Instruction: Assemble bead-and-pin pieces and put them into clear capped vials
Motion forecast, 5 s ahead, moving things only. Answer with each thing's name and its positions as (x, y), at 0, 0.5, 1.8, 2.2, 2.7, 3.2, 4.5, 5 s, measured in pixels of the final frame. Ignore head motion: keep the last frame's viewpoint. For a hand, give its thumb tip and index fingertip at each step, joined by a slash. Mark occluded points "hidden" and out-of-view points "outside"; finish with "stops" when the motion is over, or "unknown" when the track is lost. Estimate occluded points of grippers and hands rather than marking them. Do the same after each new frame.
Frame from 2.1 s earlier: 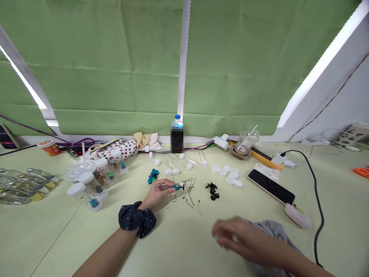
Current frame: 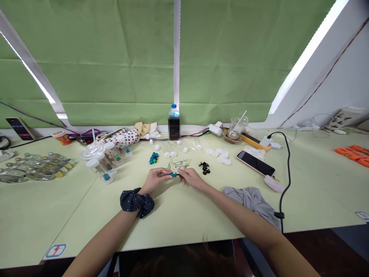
teal bead-and-pin piece with black end: (174, 175) (176, 175) (176, 177) (178, 179) stops
left hand: (172, 177)/(171, 176) (173, 178)/(171, 177) (173, 180)/(171, 179) (175, 182)/(173, 180) stops
right hand: (179, 169)/(180, 182) (181, 177)/(181, 172) (181, 173)/(182, 183) (184, 184)/(185, 186) (184, 176)/(183, 183) stops

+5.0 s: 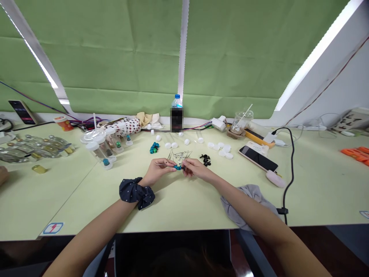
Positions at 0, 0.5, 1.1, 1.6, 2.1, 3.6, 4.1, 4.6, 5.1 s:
right hand: (184, 161)/(182, 169) (182, 167)/(182, 163) (182, 169)/(183, 169) (182, 169)/(184, 173) (183, 166)/(182, 164) (183, 165)/(183, 166) (183, 164)/(182, 170) (182, 170)/(179, 171) (183, 169)/(179, 167)

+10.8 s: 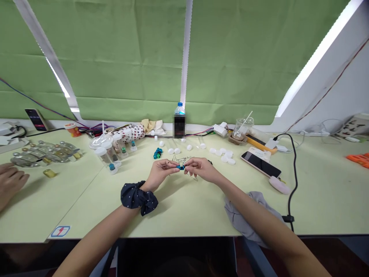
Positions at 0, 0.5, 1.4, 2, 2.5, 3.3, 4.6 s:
teal bead-and-pin piece with black end: (181, 167) (180, 173) (180, 196) (182, 199) stops
left hand: (179, 170)/(175, 170) (178, 176)/(174, 175) (176, 199)/(173, 198) (179, 202)/(175, 200) stops
right hand: (187, 168)/(185, 168) (183, 169)/(186, 180) (189, 201)/(187, 191) (190, 200)/(187, 195) (188, 203)/(187, 194) (190, 202)/(187, 198) (189, 202)/(186, 198)

